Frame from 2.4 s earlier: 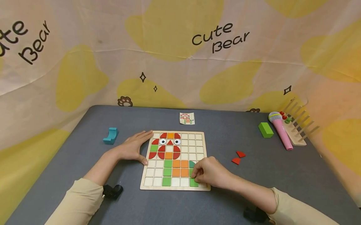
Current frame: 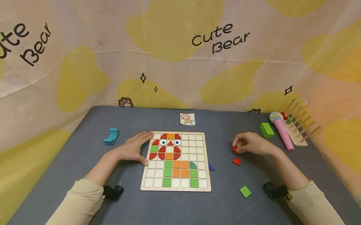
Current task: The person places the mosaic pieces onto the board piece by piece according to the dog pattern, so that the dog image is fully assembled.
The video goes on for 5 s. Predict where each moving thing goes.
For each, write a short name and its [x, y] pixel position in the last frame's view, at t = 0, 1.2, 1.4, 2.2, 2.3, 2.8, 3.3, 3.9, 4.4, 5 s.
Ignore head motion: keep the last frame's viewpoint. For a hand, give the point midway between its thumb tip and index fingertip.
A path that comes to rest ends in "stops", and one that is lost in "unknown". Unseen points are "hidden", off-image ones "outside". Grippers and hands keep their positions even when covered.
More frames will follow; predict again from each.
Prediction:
red quarter-circle mosaic piece: [235, 149] [202, 134] [198, 136] [185, 139] [185, 140] [184, 143] stops
right hand: [234, 150] [199, 135] [195, 135] [182, 139] [182, 140] [182, 142] [197, 139] [232, 171] [243, 188] [244, 192]

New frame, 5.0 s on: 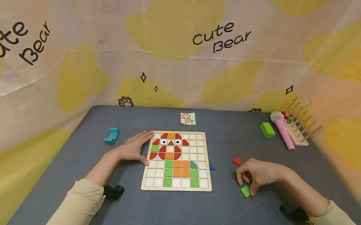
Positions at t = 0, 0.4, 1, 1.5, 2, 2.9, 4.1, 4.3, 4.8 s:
green square mosaic piece: [246, 191] [246, 189] [236, 177] [213, 159] [195, 147] [185, 149] stops
right hand: [245, 192] [245, 191] [234, 177] [209, 160] [192, 147] [183, 148] [222, 147] [231, 153] [236, 162]

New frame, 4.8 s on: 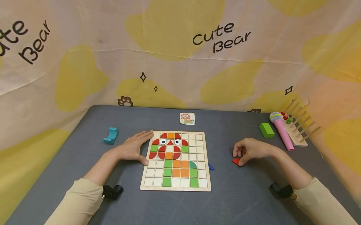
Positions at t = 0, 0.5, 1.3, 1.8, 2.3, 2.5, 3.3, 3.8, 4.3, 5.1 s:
red quarter-circle mosaic piece: [236, 161] [236, 160] [222, 152] [195, 147] [186, 155] stops
right hand: [236, 162] [235, 162] [219, 153] [192, 148] [181, 154] [181, 154] [181, 155] [186, 154] [182, 159] [203, 161]

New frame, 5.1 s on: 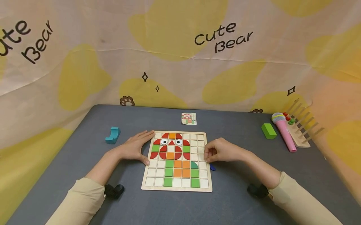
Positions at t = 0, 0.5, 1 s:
right hand: [204, 161] [211, 169] [213, 168]

